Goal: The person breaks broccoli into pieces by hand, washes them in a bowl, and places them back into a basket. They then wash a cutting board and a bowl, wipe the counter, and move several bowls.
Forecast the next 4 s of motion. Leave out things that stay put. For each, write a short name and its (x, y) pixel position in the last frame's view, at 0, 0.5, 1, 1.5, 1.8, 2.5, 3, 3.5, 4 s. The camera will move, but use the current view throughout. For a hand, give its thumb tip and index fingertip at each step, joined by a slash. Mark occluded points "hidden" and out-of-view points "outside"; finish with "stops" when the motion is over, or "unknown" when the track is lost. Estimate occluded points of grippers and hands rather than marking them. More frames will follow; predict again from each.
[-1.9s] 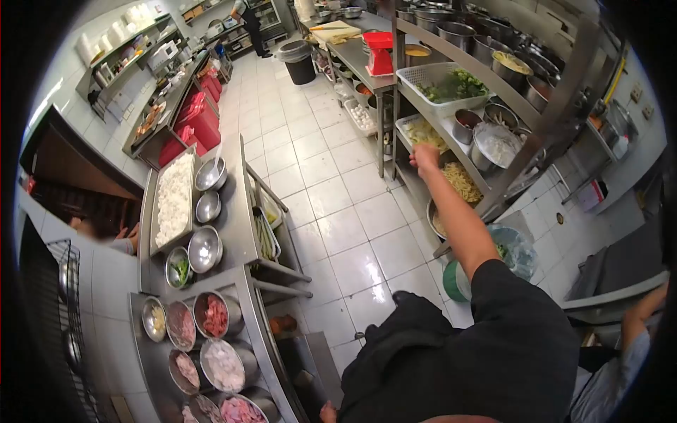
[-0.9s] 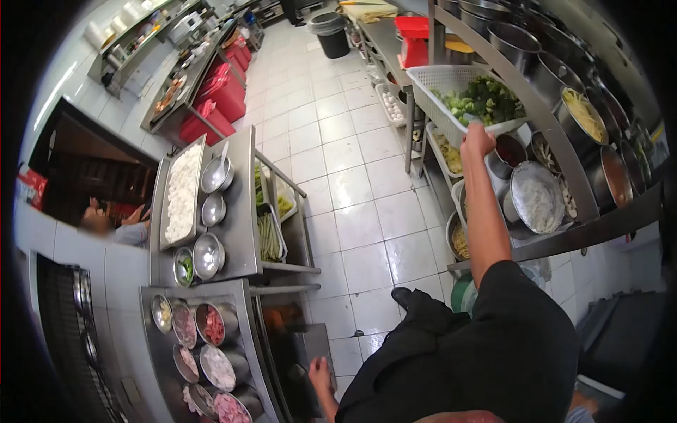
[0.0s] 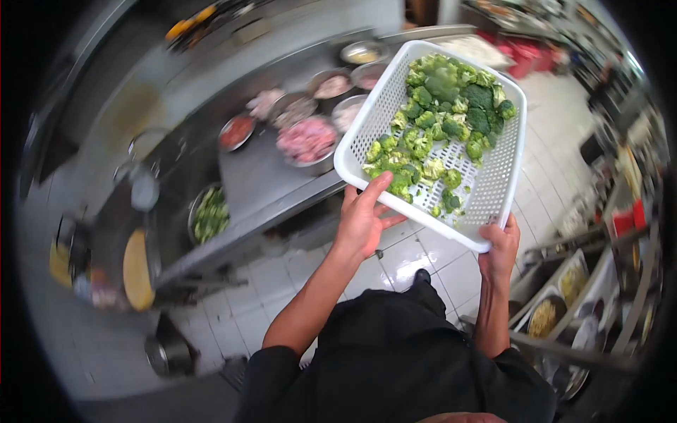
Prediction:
white plastic basket: (436, 140) (317, 161) (399, 112) (377, 128) (358, 132) (293, 111) (251, 150) (248, 168) (249, 176)
large broccoli floret: hidden hidden hidden hidden hidden (265, 122) (265, 122) (265, 122) (265, 161)
left hand: (388, 179)/(388, 173) (333, 237)/(326, 226) (423, 203)/(411, 204) (384, 190)/(377, 192) (369, 195)/(364, 196) (309, 168)/(306, 169) (265, 200)/(262, 202) (255, 215)/(254, 216) (251, 216)/(250, 217)
right hand: (486, 229)/(489, 205) (423, 195)/(409, 175) (440, 120)/(434, 115) (409, 126)/(397, 120) (390, 127)/(380, 121) (334, 107)/(326, 102) (294, 139)/(292, 136) (291, 162)/(291, 159) (269, 161)/(262, 150)

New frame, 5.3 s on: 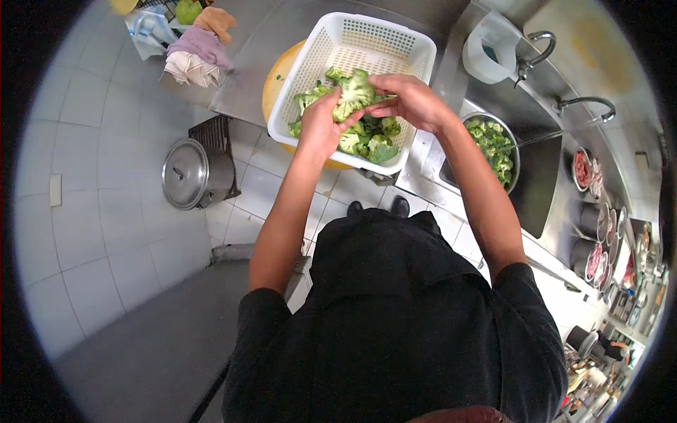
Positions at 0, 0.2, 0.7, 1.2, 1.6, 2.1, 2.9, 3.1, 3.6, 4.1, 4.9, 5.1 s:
large broccoli floret: (355, 93) (351, 96) (365, 99) (369, 105) (359, 93) (360, 79) (363, 87) (337, 83) (356, 103) hidden hidden hidden
left hand: (339, 90)/(348, 86) (335, 93)/(346, 88) (370, 114)/(364, 91) (372, 117)/(366, 102) (355, 108)/(358, 92) (356, 92)/(353, 72) (355, 93)/(355, 73) (340, 91)/(340, 72) (358, 103)/(349, 94) (302, 108)/(303, 86) (301, 126)/(302, 99) (308, 115)/(307, 90)
right hand: (373, 85)/(364, 84) (372, 101)/(363, 69) (378, 110)/(380, 95) (381, 113)/(385, 103) (376, 96)/(369, 78) (366, 87)/(361, 71) (374, 82)/(376, 76) (378, 89)/(378, 84) (363, 116)/(367, 101) (376, 125)/(376, 115) (372, 91)/(369, 82) (408, 101)/(409, 91)

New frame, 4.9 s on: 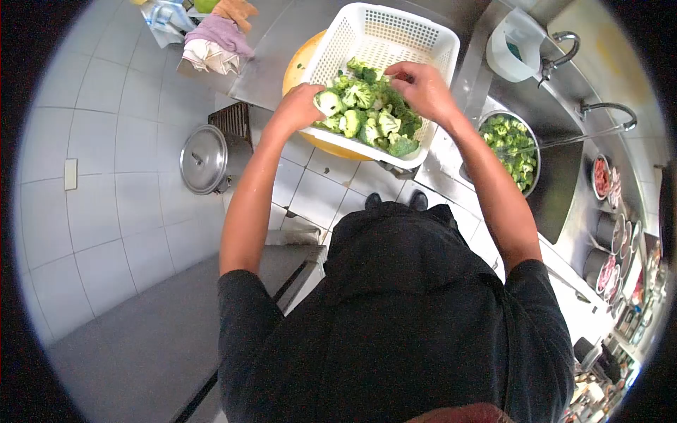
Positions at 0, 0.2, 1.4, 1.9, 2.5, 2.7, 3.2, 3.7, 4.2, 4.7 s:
handful of broccoli florets: hidden hidden hidden hidden (502, 139) (514, 137) (511, 46) (444, 53) hidden hidden
handful of broccoli florets: hidden hidden hidden hidden hidden hidden hidden hidden (510, 158) (519, 145)
left hand: (322, 116)/(323, 89) (329, 105)/(328, 79) (526, 166)/(521, 148) (507, 155)/(492, 134) (512, 155)/(493, 139) (523, 148)/(509, 133) (504, 71)/(491, 33) (505, 86)/(502, 58) (515, 159)/(496, 137) (525, 158)/(512, 139)
right hand: (395, 83)/(392, 74) (431, 95)/(433, 85) (540, 131)/(545, 127) (499, 145)/(499, 130) (502, 139)/(499, 133) (512, 133)/(510, 127) (499, 46)/(507, 37) (517, 106)/(518, 102) (519, 150)/(518, 158) (525, 146)/(522, 146)

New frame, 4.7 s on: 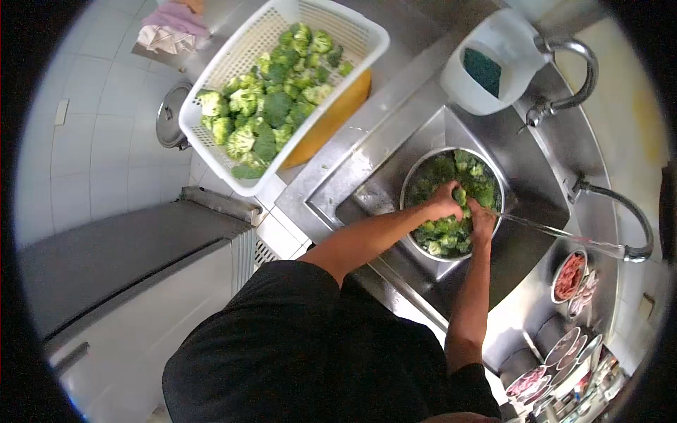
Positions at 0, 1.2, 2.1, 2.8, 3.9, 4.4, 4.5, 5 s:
left hand: (461, 218)/(459, 188) (383, 232)/(386, 221) (429, 208)/(434, 176) (455, 215)/(451, 177) (461, 192)/(460, 170) (444, 203)/(453, 173) (449, 195)/(452, 162) (435, 226)/(428, 195)
right hand: (471, 202)/(470, 201) (455, 178)/(457, 175) (487, 193)/(493, 192) (492, 188)/(481, 181) (485, 199)/(482, 197) (458, 200)/(470, 195) (469, 182)/(476, 180) (479, 206)/(470, 206)

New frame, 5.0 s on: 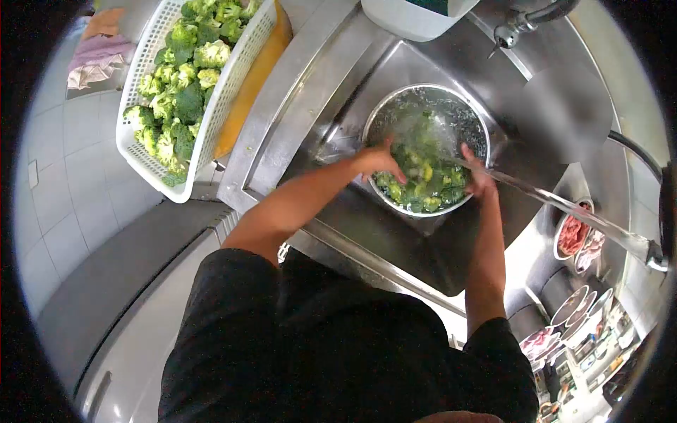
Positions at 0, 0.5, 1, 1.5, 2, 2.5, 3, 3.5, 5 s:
handful of broccoli florets: (428, 178) (433, 160) (358, 110) (171, 25) hidden hidden hidden hidden hidden
handful of broccoli florets: hidden hidden hidden hidden hidden hidden (424, 182) (421, 191) (156, 46)
left hand: (405, 181)/(394, 145) (432, 178)/(424, 149) (325, 148)/(330, 66) (152, 56)/(147, 13) (210, 9)/(212, 0) (421, 132)/(428, 113) (413, 127)/(421, 98) (395, 186)/(408, 153) (156, 57)/(147, 33)
right hand: (459, 150)/(449, 151) (441, 141)/(429, 142) (377, 64)/(359, 60) (184, 6)/outside (444, 119)/(444, 111) (441, 143)/(454, 131) (434, 112)/(446, 91) (441, 171)/(446, 161) (185, 30)/(213, 3)

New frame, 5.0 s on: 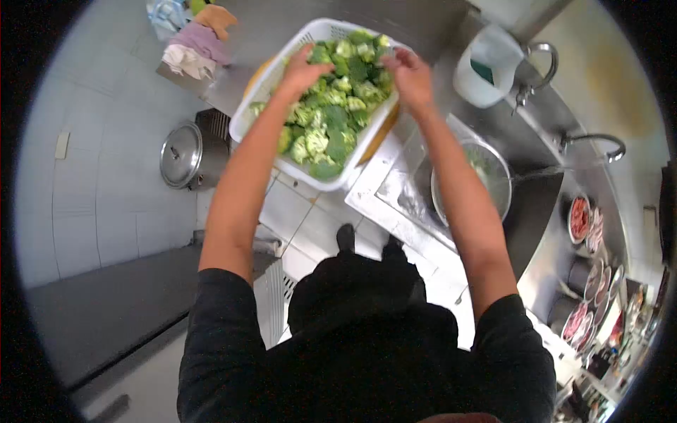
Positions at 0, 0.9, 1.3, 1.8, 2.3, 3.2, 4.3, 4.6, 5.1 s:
white plastic basket: (324, 104) (324, 104) (324, 104) (324, 104) (324, 104) (324, 104) (324, 104) (324, 104) (323, 88)
few small broccoli florets: hidden (470, 152) (462, 168) (446, 199) (381, 119) hidden hidden hidden hidden
small broccoli floret: hidden hidden (461, 165) (447, 165) (441, 128) hidden hidden hidden hidden
left hand: (332, 67)/(310, 46) (473, 167)/(473, 163) (448, 178)/(446, 177) (454, 197)/(456, 192) (400, 112)/(400, 100) (492, 200)/(488, 197) (530, 197)/(526, 189) (401, 80)/(394, 77) (247, 58)/(240, 68)
right hand: (390, 61)/(399, 53) (459, 222)/(457, 218) (475, 181)/(476, 174) (446, 166)/(447, 157) (437, 122)/(443, 114) (521, 166)/(521, 161) (583, 160)/(578, 158) (501, 175)/(498, 170) (393, 115)/(394, 119)

